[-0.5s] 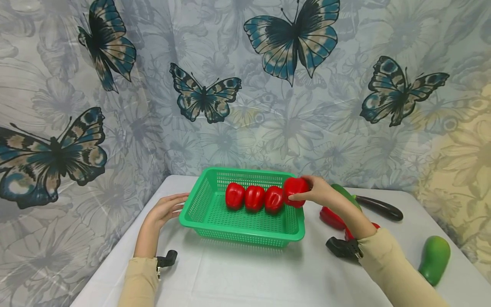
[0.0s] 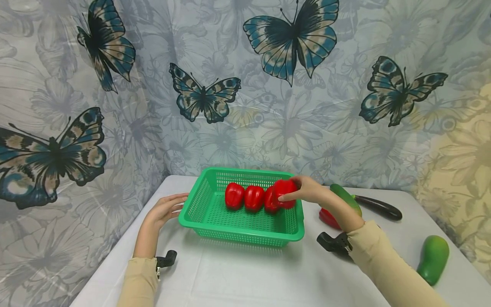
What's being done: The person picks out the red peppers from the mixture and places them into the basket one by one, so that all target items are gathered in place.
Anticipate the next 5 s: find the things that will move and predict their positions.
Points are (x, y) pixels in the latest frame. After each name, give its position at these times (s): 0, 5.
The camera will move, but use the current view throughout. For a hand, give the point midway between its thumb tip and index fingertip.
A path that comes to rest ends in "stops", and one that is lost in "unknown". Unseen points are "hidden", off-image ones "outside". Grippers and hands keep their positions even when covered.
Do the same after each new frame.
red bell pepper: (285, 194) (273, 222)
right hand: (295, 190) (284, 207)

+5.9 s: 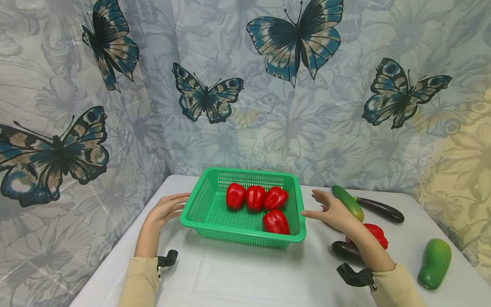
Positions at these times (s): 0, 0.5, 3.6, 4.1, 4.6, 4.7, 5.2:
red bell pepper: (372, 236) (372, 236) hidden (368, 218) (359, 208) (355, 206) (337, 194)
right hand: (319, 203) (350, 207) unknown

